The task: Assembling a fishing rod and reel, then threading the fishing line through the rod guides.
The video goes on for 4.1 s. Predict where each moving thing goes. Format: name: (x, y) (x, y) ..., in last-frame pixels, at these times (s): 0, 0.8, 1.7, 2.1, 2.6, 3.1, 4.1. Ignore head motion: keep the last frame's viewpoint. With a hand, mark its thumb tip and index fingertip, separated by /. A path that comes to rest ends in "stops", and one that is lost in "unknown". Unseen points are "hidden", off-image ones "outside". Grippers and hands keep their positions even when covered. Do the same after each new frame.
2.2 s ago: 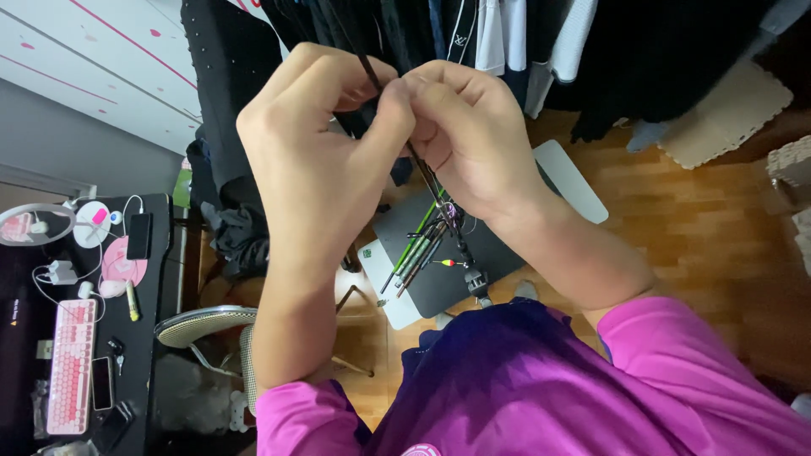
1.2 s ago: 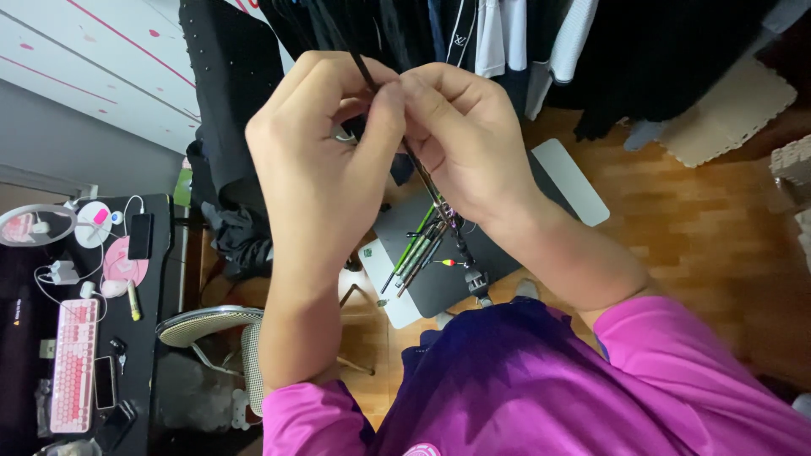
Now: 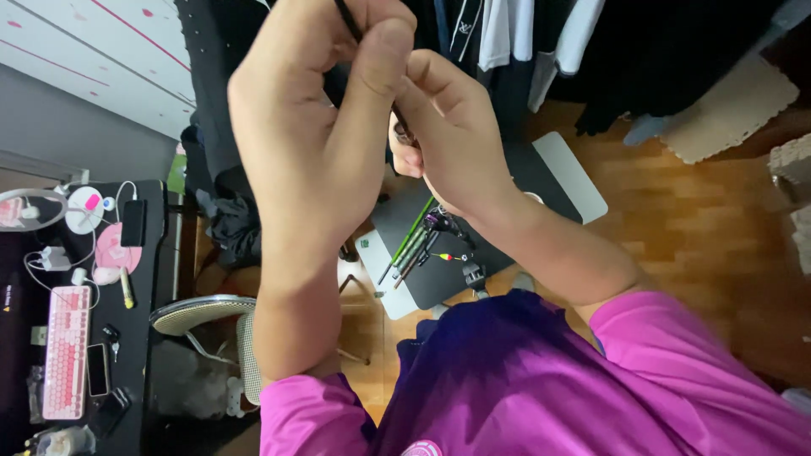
dark fishing rod with reel: (405, 137) (423, 162) (408, 181) (418, 168) (458, 244) (486, 259) (456, 258)
thin fishing line: (400, 84) (431, 100) (416, 87) (443, 45) (565, 72) (575, 220) (502, 295)
left hand: (383, 38)/(383, 45) (382, 48)/(371, 57) (345, 36)/(359, 17) (358, 23)/(380, 34) (385, 145)/(399, 162) (483, 280)/(508, 269) (510, 283)/(504, 278)
right hand: (398, 74)/(382, 89) (439, 62)/(424, 67) outside outside/(461, 28) (529, 61)/(534, 104) (620, 118)/(618, 152) (522, 273)/(531, 271)

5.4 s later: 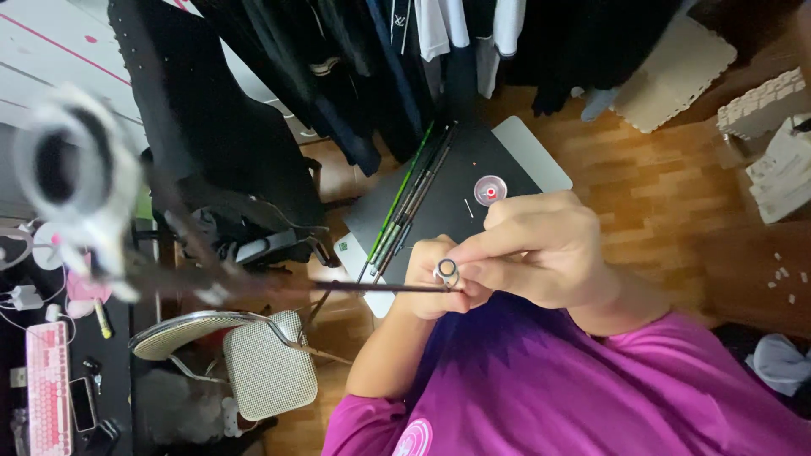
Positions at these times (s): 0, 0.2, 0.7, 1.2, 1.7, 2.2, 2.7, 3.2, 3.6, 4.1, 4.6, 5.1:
dark fishing rod with reel: (437, 289) (436, 287) (436, 288) (434, 290) (432, 283) (450, 270) (459, 236) (444, 255) (448, 268) (448, 270) (463, 272) (457, 231)
thin fishing line: (459, 266) (458, 264) (453, 269) (452, 273) (447, 267) (464, 252) (476, 227) (455, 240) (451, 248) (437, 245) (457, 247) (455, 239)
left hand: (460, 306)/(458, 289) (459, 307)/(461, 292) (453, 308)/(461, 288) (451, 310)/(460, 290) (451, 308)/(459, 293) (465, 295)/(471, 283) (443, 254)/(426, 202) (459, 257)/(437, 228) (458, 279)/(441, 228) (435, 256)/(441, 240) (430, 232)/(434, 231) (439, 231)/(450, 220)
right hand: (470, 259)/(465, 249) (460, 260)/(459, 251) (458, 267)/(455, 255) (456, 273)/(451, 260) (445, 273)/(447, 257) (473, 251)/(478, 265) (487, 226)/(487, 239) (469, 245)/(453, 244) (452, 250)/(443, 249) (455, 256)/(443, 251) (476, 257)/(456, 255) (457, 266)/(471, 254)

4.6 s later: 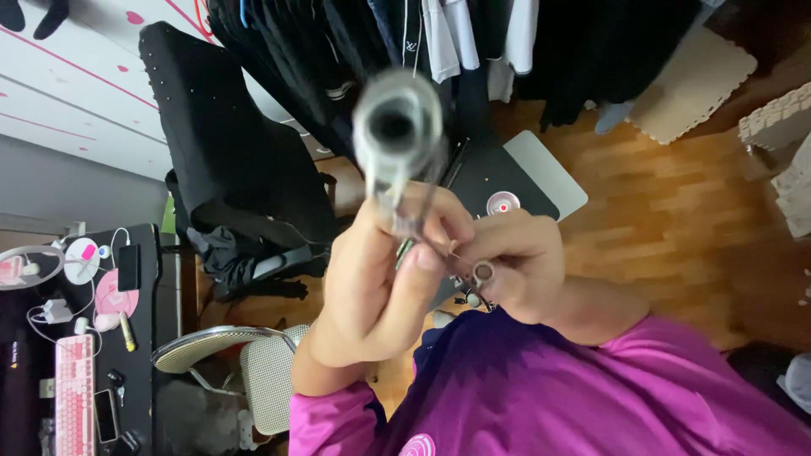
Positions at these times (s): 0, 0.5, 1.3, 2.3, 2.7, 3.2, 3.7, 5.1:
dark fishing rod with reel: (466, 281) (458, 242) (432, 238) (515, 362) (531, 375) (616, 361) (569, 357) (584, 355)
thin fishing line: (456, 257) (454, 249) (442, 194) (558, 320) (534, 287) (567, 218) (530, 211) (539, 224)
left hand: (430, 243)/(434, 242) (439, 241)/(450, 230) (437, 206)/(421, 185) (574, 384)/(547, 344) (606, 424)/(587, 359) (647, 377)/(619, 323) (590, 347)/(577, 309) (597, 346)/(592, 320)
right hand: (479, 267)/(460, 265) (461, 276)/(474, 264) (437, 240)/(428, 229) (524, 346)/(518, 300) (500, 291)/(504, 277) (545, 230)/(534, 216) (515, 236)/(501, 218) (522, 232)/(523, 223)

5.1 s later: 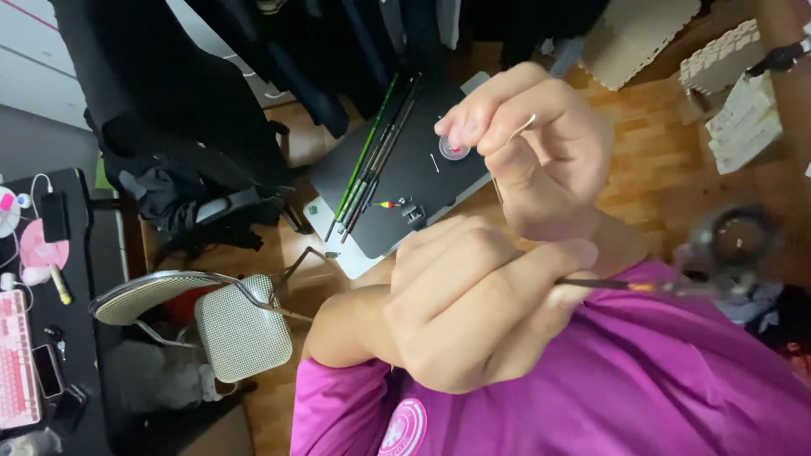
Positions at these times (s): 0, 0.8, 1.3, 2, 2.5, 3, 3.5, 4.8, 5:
dark fishing rod with reel: (564, 281) (468, 253) (454, 246) (435, 237) (441, 239) (443, 233) (443, 235) (431, 233) (428, 232)
thin fishing line: (513, 137) (485, 222) (448, 232) (428, 223) (438, 216) (438, 227) (446, 231) (433, 227) (433, 230)
left hand: (577, 272)/(575, 238) (490, 260)/(487, 251) (461, 257)/(455, 250) (447, 246)/(435, 240) (446, 245)/(439, 242) (446, 240)/(442, 237) (444, 241)/(440, 237) (433, 241)/(426, 242) (430, 239)/(422, 241)
right hand: (494, 145)/(494, 139) (487, 220)/(485, 214) (451, 230)/(454, 228) (431, 221)/(434, 217) (442, 211)/(443, 212) (451, 232)/(439, 220) (453, 235)/(458, 238) (448, 224)/(442, 228) (442, 229)/(438, 225)

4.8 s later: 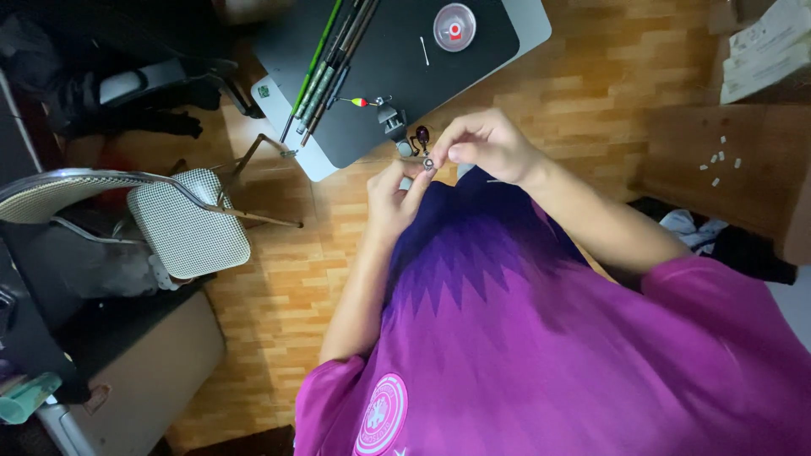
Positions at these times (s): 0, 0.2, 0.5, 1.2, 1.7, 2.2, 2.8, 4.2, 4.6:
dark fishing rod with reel: (427, 162) (423, 160) (423, 161) (436, 165) (433, 168) (418, 161) (404, 178) (425, 173) (426, 170)
thin fishing line: (433, 158) (432, 161) (429, 155) (448, 143) (441, 151) (435, 154) (421, 143) (433, 160) (435, 159)
right hand: (453, 156)/(445, 160) (445, 162)/(439, 156) (439, 154)/(432, 150) (451, 107)/(471, 98) (452, 104)/(466, 93) (450, 115)/(461, 108) (434, 141)/(429, 131) (440, 157)/(436, 156) (442, 154)/(437, 155)

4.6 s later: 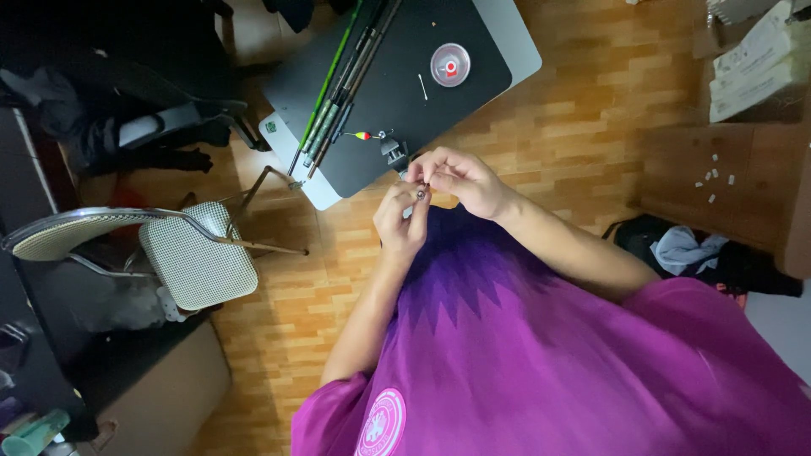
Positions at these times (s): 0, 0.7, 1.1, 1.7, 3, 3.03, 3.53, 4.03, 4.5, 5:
dark fishing rod with reel: (419, 194) (422, 196) (424, 196) (426, 198) (416, 201) (416, 201) (423, 184) (419, 195) (420, 211) (419, 207)
thin fishing line: (427, 184) (426, 187) (427, 188) (426, 192) (405, 201) (403, 201) (419, 212) (409, 216) (382, 226) (355, 183)
left hand: (425, 191)/(418, 196) (428, 193)/(422, 198) (429, 194)/(421, 197) (428, 198)/(420, 201) (396, 200)/(396, 200) (392, 200)/(393, 200) (411, 205)/(407, 206) (401, 208)/(392, 202) (337, 232)/(314, 222) (36, 58)/(82, 46)
right hand: (434, 179)/(430, 180) (431, 182)/(429, 186) (431, 185)/(427, 188) (437, 199)/(429, 196) (424, 204)/(418, 202) (424, 206)/(417, 202) (415, 231)/(415, 216) (416, 228)/(408, 213) stops

